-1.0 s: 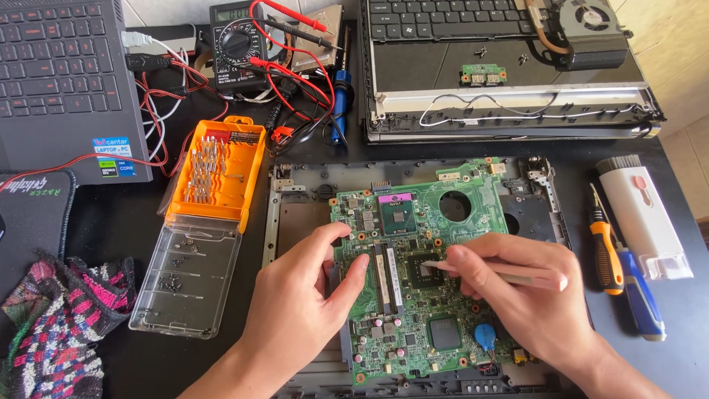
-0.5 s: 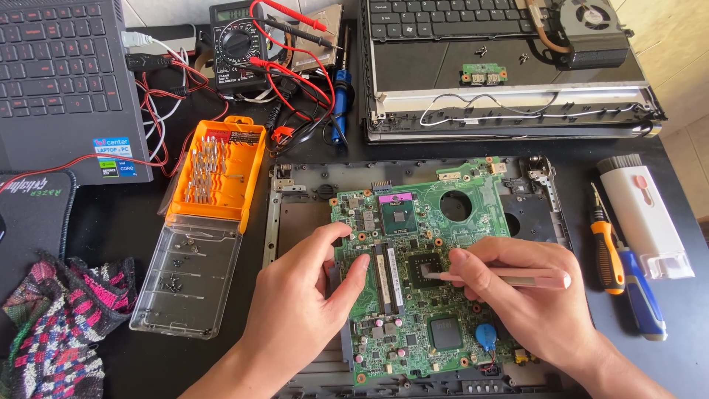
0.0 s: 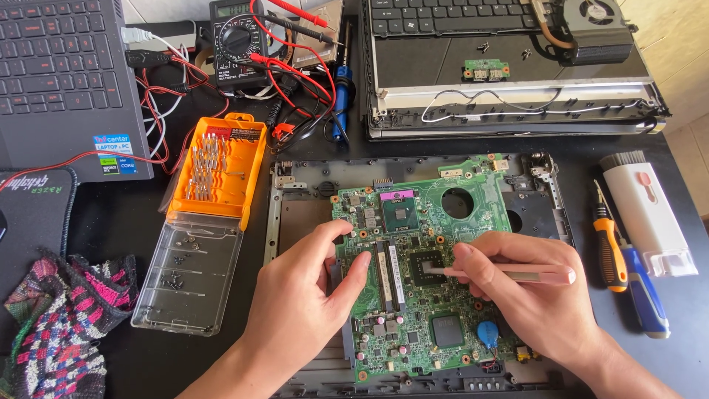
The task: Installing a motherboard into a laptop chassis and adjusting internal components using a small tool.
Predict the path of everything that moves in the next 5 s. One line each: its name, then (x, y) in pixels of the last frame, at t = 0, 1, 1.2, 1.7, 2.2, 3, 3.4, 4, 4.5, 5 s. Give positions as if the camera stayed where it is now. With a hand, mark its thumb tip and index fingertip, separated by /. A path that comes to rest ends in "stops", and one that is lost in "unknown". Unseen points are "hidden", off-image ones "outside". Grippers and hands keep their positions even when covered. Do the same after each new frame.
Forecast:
small pink spatula tool: (502, 273) (503, 273) (504, 267) (499, 271) (498, 274) (508, 220) (459, 210) (461, 210) (463, 206) (465, 206)
right hand: (460, 250)/(457, 280) (463, 249)/(459, 280) (463, 244)/(454, 267) (458, 253)/(449, 266) (455, 257)/(450, 275) (459, 196)/(455, 238) (427, 181)/(423, 217) (426, 184)/(422, 220) (435, 174)/(426, 213) (437, 172)/(427, 212)

